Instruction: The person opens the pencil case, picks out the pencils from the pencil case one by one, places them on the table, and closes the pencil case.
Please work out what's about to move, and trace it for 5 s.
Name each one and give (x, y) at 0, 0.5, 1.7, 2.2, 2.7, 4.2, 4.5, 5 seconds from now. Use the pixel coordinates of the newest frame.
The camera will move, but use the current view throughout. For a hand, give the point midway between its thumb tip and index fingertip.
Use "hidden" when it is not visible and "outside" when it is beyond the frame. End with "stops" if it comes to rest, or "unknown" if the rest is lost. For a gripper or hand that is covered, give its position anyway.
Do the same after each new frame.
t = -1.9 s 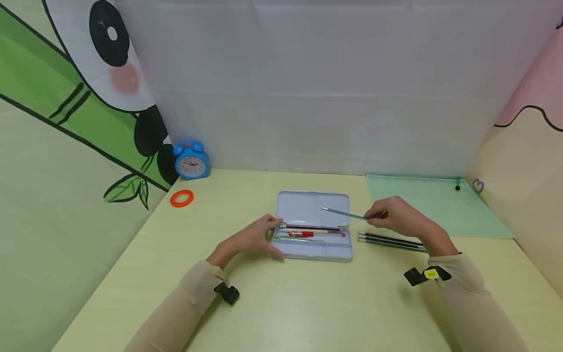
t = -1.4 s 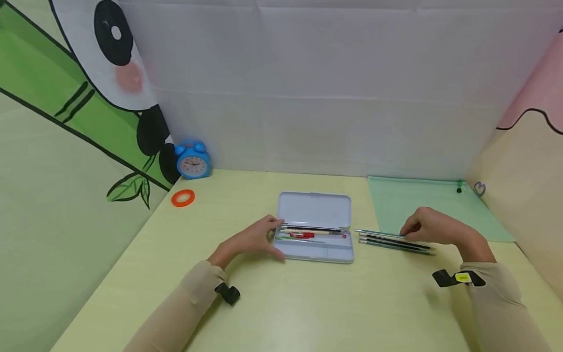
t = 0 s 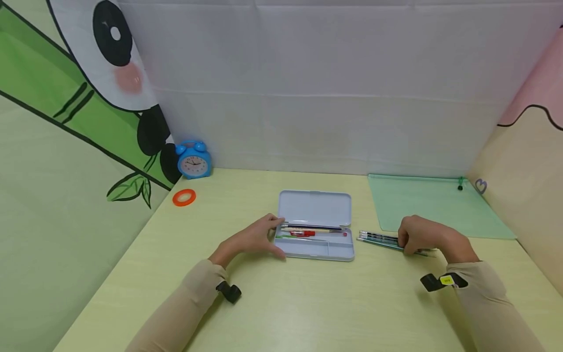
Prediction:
right hand: (394, 250) (395, 251) (391, 239) (387, 235) (353, 228) (318, 227) stops

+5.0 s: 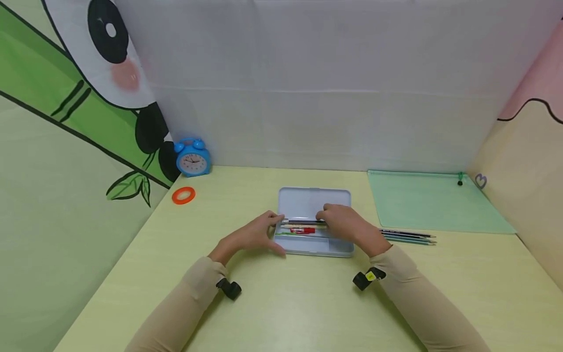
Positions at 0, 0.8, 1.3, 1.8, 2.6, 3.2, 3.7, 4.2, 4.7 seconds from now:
dark navy pencil: (315, 223) (356, 215) (396, 223) (396, 227) (397, 229) stops
right hand: (314, 224) (355, 218) (394, 225) (394, 229) (399, 238) (402, 238) (393, 232) (366, 222) (345, 216)

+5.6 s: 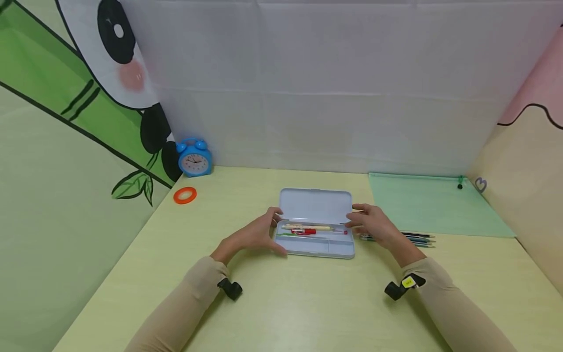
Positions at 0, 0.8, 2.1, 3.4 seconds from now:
right hand: (341, 210) (343, 202) (336, 236) (330, 234)

